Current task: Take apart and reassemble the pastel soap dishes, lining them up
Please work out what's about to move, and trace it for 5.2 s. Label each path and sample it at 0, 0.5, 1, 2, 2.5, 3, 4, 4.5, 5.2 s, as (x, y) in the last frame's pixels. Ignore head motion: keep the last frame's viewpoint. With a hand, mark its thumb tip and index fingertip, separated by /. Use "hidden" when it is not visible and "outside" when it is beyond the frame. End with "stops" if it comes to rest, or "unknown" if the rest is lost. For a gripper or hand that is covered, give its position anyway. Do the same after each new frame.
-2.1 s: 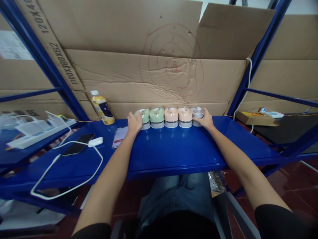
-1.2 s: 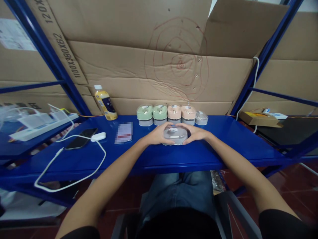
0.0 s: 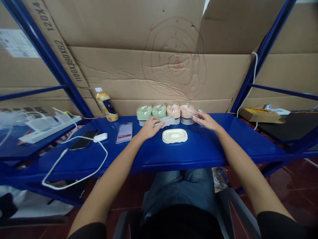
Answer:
grey soap dish: (168, 121) (177, 131) (176, 132) (177, 133) (219, 129) (216, 124) (211, 115) stops
grey soap dish: (200, 114) (200, 114) (200, 114) (200, 114) (200, 114) (200, 114) (201, 127) (174, 134) (168, 120)
left hand: (165, 123)/(164, 126) (177, 136)/(175, 132) (179, 140)/(174, 125) (180, 145)/(175, 123) (177, 137)/(175, 128) (176, 137)/(174, 133) (178, 140)/(175, 131) (177, 143)/(175, 121) (169, 127)/(168, 124)
right hand: (192, 119)/(191, 116) (191, 120)/(191, 116) (183, 135)/(179, 121) (178, 142)/(173, 126) (218, 133)/(220, 122) unknown

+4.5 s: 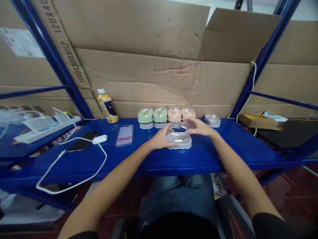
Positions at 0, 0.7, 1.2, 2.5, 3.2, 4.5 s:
grey soap dish: (178, 138) (171, 124) (183, 138) (203, 126) (202, 120) (202, 120)
peach soap dish: (188, 114) (188, 114) (188, 114) (188, 114) (187, 115) (176, 137)
left hand: (178, 147)/(176, 124) (170, 130)/(168, 127) (180, 151)/(176, 125) (176, 141)/(175, 132) (176, 141)/(176, 133) (177, 145)/(177, 130)
right hand: (184, 134)/(181, 122) (193, 120)/(192, 116) (186, 144)/(179, 129) (203, 133)/(204, 121) (183, 118)/(191, 111) (185, 134)/(183, 122)

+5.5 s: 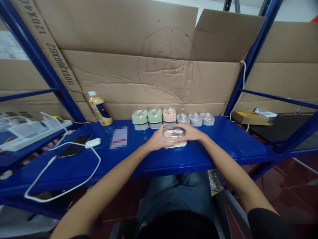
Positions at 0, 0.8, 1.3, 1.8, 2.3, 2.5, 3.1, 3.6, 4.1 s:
peach soap dish: (173, 134) (175, 137) (180, 134) (206, 113) stops
grey soap dish: (183, 119) (183, 119) (183, 119) (183, 119) (183, 119) (182, 122) (175, 139) (173, 127) (176, 137)
left hand: (175, 145)/(168, 124) (175, 149)/(172, 125) (173, 143)/(167, 121) (171, 136)/(167, 122) (171, 136)/(167, 124) (170, 136)/(167, 125) (174, 150)/(172, 125) (167, 132)/(169, 133) (174, 145)/(175, 129)
right hand: (176, 143)/(170, 127) (174, 147)/(168, 130) (183, 141)/(180, 124) (202, 113)/(213, 109) (188, 118)/(192, 110) (176, 130)/(179, 120) (177, 136)/(175, 120) (187, 122)/(189, 114) (185, 135)/(181, 120)

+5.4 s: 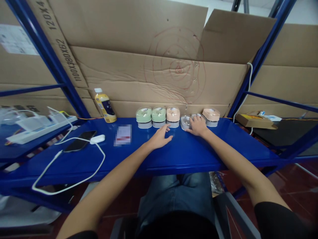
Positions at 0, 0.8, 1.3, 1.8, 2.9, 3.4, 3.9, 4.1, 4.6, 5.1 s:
peach soap dish: (173, 114) (174, 114) (176, 136) (176, 137) (177, 134) (176, 135) (187, 115) (198, 110) (198, 115) (200, 114)
left hand: (172, 137)/(171, 127) (171, 134)/(170, 126) (174, 143)/(172, 125) (177, 144)/(174, 128) (178, 142)/(171, 124) (177, 144)/(173, 127) (171, 130)/(163, 117) (169, 129)/(164, 120) (169, 132)/(167, 123) (168, 130)/(166, 122)
right hand: (186, 129)/(191, 120) (171, 116)/(179, 111) (184, 144)/(176, 128) (182, 132)/(181, 119) (179, 142)/(174, 126) (176, 144)/(171, 127) (188, 122)/(191, 111) (196, 113)/(204, 108) (192, 114)/(199, 109) (168, 132)/(171, 124)

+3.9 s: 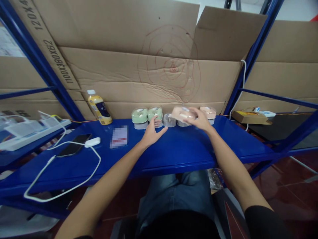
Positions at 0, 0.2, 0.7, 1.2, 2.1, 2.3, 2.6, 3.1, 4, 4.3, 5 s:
peach soap dish: (183, 114) (195, 109) (195, 113) stops
grey soap dish: (169, 120) (169, 120) (169, 120) (167, 123) (174, 135) (175, 136) (175, 136) (167, 122) (173, 133) (173, 133) (174, 131)
left hand: (167, 129)/(160, 117) (166, 129)/(161, 119) (167, 131)/(164, 123) (165, 130)/(163, 122) (173, 142)/(174, 134) (174, 143)/(175, 134) (175, 144)/(174, 136) (166, 128)/(165, 126) (174, 144)/(166, 121) (173, 144)/(166, 120) (166, 134)/(162, 121)
right hand: (185, 121)/(187, 110) (193, 112)/(200, 106) (189, 113)/(195, 107) (165, 132)/(168, 123) (186, 115)/(182, 115) (188, 111)/(183, 114) (188, 110)/(184, 113) (185, 117)/(183, 113) (176, 140)/(169, 126) (173, 140)/(168, 126) (179, 141)/(173, 125)

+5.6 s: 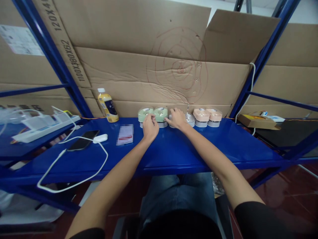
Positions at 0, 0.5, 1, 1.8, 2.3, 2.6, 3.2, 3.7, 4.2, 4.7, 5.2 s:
green soap dish: (160, 114) (160, 115) (169, 108) (179, 137) (175, 123) (177, 130) (179, 135) (179, 136) (182, 118) (187, 113) (188, 113)
left hand: (155, 122)/(156, 117) (149, 121)/(150, 115) (160, 115)/(157, 115) (176, 146)/(176, 126) (171, 129)/(171, 127) (173, 136)/(173, 132) (177, 147)/(174, 124) (176, 147)/(177, 129) (170, 128)/(164, 115) (168, 132)/(167, 121) (167, 135)/(162, 125)
right hand: (165, 119)/(170, 113) (155, 120)/(161, 111) (174, 112)/(172, 105) (182, 137)/(178, 125) (189, 118)/(189, 115) (188, 123)/(187, 115) (180, 142)/(175, 128) (179, 144)/(174, 129) (181, 124)/(184, 112) (177, 113)/(186, 107) (175, 127)/(176, 121)

